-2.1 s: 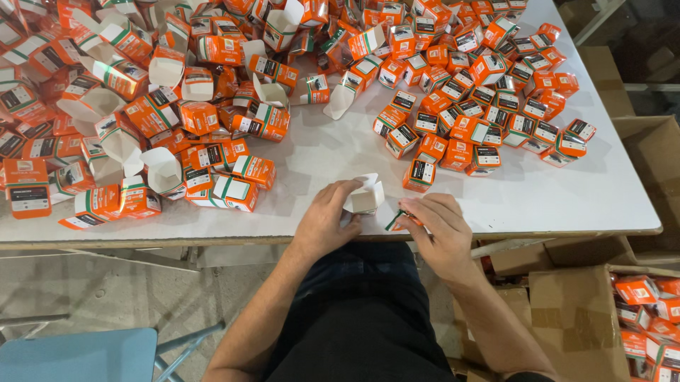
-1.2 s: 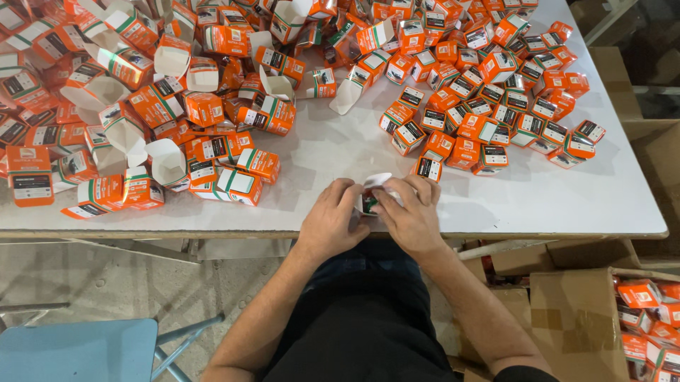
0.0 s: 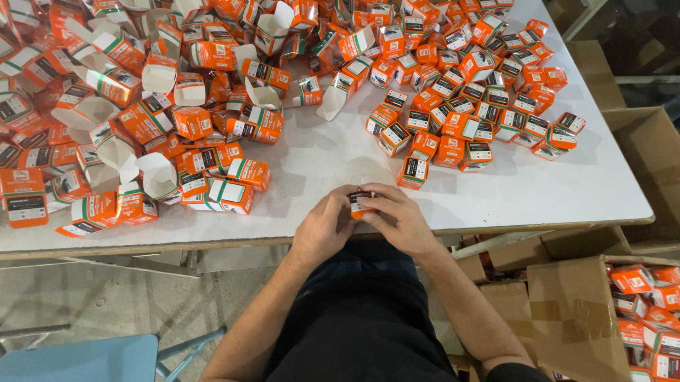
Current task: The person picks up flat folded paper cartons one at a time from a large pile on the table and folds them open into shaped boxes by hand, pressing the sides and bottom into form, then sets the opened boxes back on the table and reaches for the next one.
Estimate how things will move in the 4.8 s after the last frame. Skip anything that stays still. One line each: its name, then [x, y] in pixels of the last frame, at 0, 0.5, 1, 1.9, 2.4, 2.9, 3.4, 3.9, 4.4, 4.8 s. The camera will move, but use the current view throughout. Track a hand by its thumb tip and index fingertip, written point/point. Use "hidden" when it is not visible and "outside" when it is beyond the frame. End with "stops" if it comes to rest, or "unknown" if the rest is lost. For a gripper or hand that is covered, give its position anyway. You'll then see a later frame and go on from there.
orange printed carton: [360, 204] [361, 201] [374, 182] [399, 150] stops
orange printed carton: [343, 86] [343, 86] [343, 86] [343, 86] [359, 92] [359, 203] [354, 206] [358, 206] [364, 212] [361, 212]
small orange plastic packet: hidden hidden hidden [368, 162] [372, 187] [377, 211] [379, 211] [377, 211] [375, 210] [365, 212]
left hand: [356, 219]/[348, 203] [354, 219]/[352, 215] [398, 145]/[408, 134] [361, 159]/[370, 148] [356, 112]/[360, 106] [344, 213]/[343, 206] [342, 208]/[332, 211] [358, 226]/[339, 204] [362, 228]/[353, 195] [361, 231]/[357, 204]
right hand: [368, 218]/[362, 202] [366, 219]/[365, 204] [400, 157]/[405, 131] [347, 200]/[361, 151] [368, 213]/[365, 200] [363, 205]/[377, 187] [371, 202]/[375, 197] [367, 210]/[377, 190] [385, 228]/[388, 207] [369, 218]/[372, 204]

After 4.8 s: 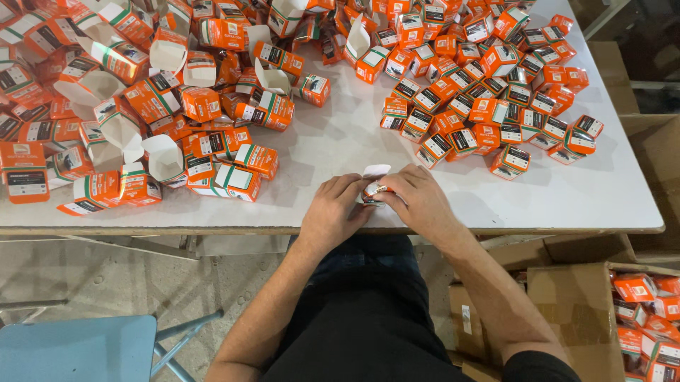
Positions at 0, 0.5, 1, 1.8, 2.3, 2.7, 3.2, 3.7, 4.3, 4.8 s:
orange printed carton: [372, 189] [372, 190] [377, 194] [374, 201] [395, 166] [407, 148] stops
orange printed carton: [273, 82] [273, 82] [273, 82] [273, 82] [273, 82] [273, 82] [273, 82] [273, 82] [296, 90] [370, 152]
small orange plastic packet: hidden hidden hidden hidden hidden hidden hidden [403, 190] [427, 199] [425, 196]
left hand: [369, 210]/[368, 180] [366, 213]/[366, 186] [367, 217]/[371, 196] [368, 219]/[360, 198] [338, 192]/[339, 176] [237, 91]/[238, 85] [240, 70]/[241, 73] [390, 202]/[392, 194] [309, 110]/[324, 90] [342, 167]/[358, 159]
right hand: [379, 196]/[383, 182] [375, 200]/[376, 178] [382, 207]/[393, 181] [380, 211]/[379, 197] [400, 194]/[400, 171] [399, 199]/[403, 185] [402, 198]/[403, 186] [440, 189]/[396, 154] [436, 181]/[424, 178] [440, 168]/[429, 188]

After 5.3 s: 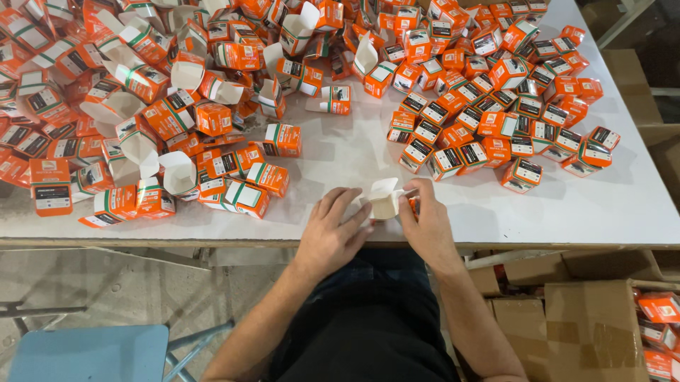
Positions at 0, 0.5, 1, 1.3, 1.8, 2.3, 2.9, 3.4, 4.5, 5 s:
orange printed carton: [384, 201] [382, 205] [382, 207] [383, 207] [383, 205] [382, 208] [381, 212] [413, 179] stops
orange printed carton: [365, 56] [365, 56] [365, 56] [365, 56] [365, 56] [365, 56] [365, 56] [365, 56] [365, 56] [411, 69]
small orange plastic packet: [413, 205] [433, 216] [388, 205] [383, 208] hidden hidden hidden hidden hidden hidden
small orange plastic packet: hidden hidden hidden hidden hidden hidden hidden hidden [377, 239] [410, 243]
left hand: [368, 229]/[368, 206] [380, 221]/[380, 191] [381, 223]/[379, 194] [379, 224]/[380, 190] [375, 230]/[381, 208] [379, 228]/[377, 212] [379, 227]/[367, 204] [366, 179]/[363, 163] [384, 211]/[396, 190] [417, 79]/[416, 42]
right hand: [400, 197]/[409, 185] [415, 226]/[441, 195] [392, 212]/[388, 192] [387, 198]/[390, 191] [383, 226]/[388, 203] [388, 214]/[389, 200] [381, 219]/[383, 207] [409, 198]/[414, 176] [390, 200]/[364, 190] [414, 215]/[408, 198]

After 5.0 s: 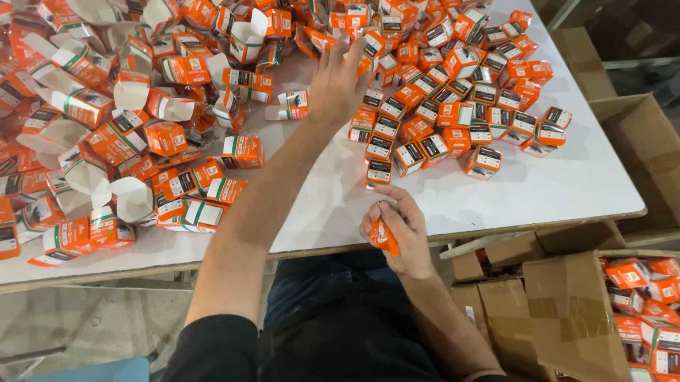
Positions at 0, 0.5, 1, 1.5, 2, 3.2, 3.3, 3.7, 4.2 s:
orange printed carton: [367, 58] [355, 143] [339, 207] [331, 201] [334, 208] [331, 209] [332, 208] [332, 204] [336, 202]
small orange plastic packet: [384, 236] [391, 216] [369, 225] [358, 217] [384, 229] [335, 211] [334, 215] [337, 210] [339, 206]
left hand: [372, 68]/[365, 30] [355, 173]/[368, 134] [320, 225]/[325, 203] [338, 219]/[327, 195] [339, 225]/[332, 192] [342, 224]/[331, 198] [338, 226]/[332, 199] [333, 232]/[331, 212] [331, 228]/[334, 213]
right hand: [385, 206]/[377, 190] [392, 194]/[388, 178] [360, 202]/[359, 193] [346, 225]/[360, 192] [376, 221]/[378, 220] [343, 219]/[338, 200] [344, 220]/[334, 202] [340, 228]/[338, 205] [341, 220]/[347, 190]

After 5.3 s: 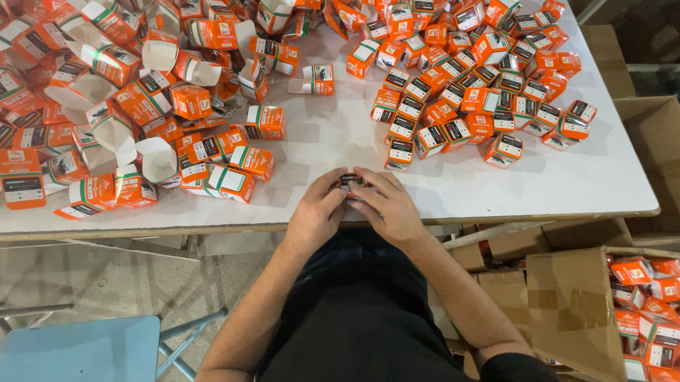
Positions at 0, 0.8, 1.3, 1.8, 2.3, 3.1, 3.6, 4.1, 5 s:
orange printed carton: [317, 80] [317, 80] [317, 80] [331, 64] [370, 136] [359, 128] [353, 166] [354, 191] [352, 185]
small orange plastic packet: hidden hidden [326, 195] [361, 192] [400, 188] [388, 188] [382, 188] [381, 197] [389, 184]
left hand: [343, 203]/[345, 193] [304, 21]/[309, 8] [316, 116]/[316, 101] [343, 76]/[316, 34] [347, 153]/[364, 134] [342, 158]/[356, 122] [344, 187]/[353, 164] [328, 211]/[333, 197] [356, 208]/[351, 168]
right hand: [358, 205]/[354, 186] [408, 183]/[414, 165] [326, 200]/[331, 165] [326, 215]/[319, 203] [383, 180]/[389, 161] [346, 179]/[351, 134] [360, 190]/[374, 153] [367, 188]/[370, 174] [382, 200]/[399, 166]

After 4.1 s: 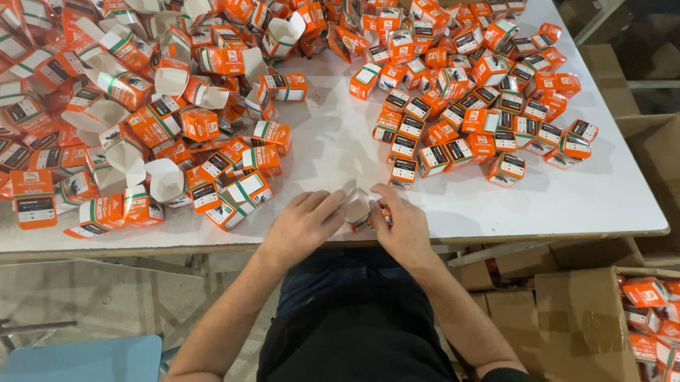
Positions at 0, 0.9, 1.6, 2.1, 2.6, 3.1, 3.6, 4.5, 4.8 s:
orange printed carton: [356, 208] [354, 202] [354, 202] [355, 203] [354, 194] [358, 206] [356, 204] hidden hidden
small orange plastic packet: [384, 214] [391, 201] [354, 206] [353, 205] hidden hidden hidden hidden hidden
left hand: [331, 228]/[336, 214] [359, 225]/[353, 186] [361, 224]/[352, 190] [356, 223]/[340, 198] [353, 219]/[352, 203] [356, 224]/[340, 204] [348, 221]/[346, 219] [383, 43]/[373, 9] [371, 56]/[369, 20]
right hand: [370, 205]/[372, 191] [385, 217]/[400, 183] [364, 209]/[359, 196] [358, 214]/[356, 197] [364, 214]/[359, 198] [362, 221]/[357, 202] [367, 224]/[353, 206] [433, 123]/[437, 103] [367, 198]/[371, 168]

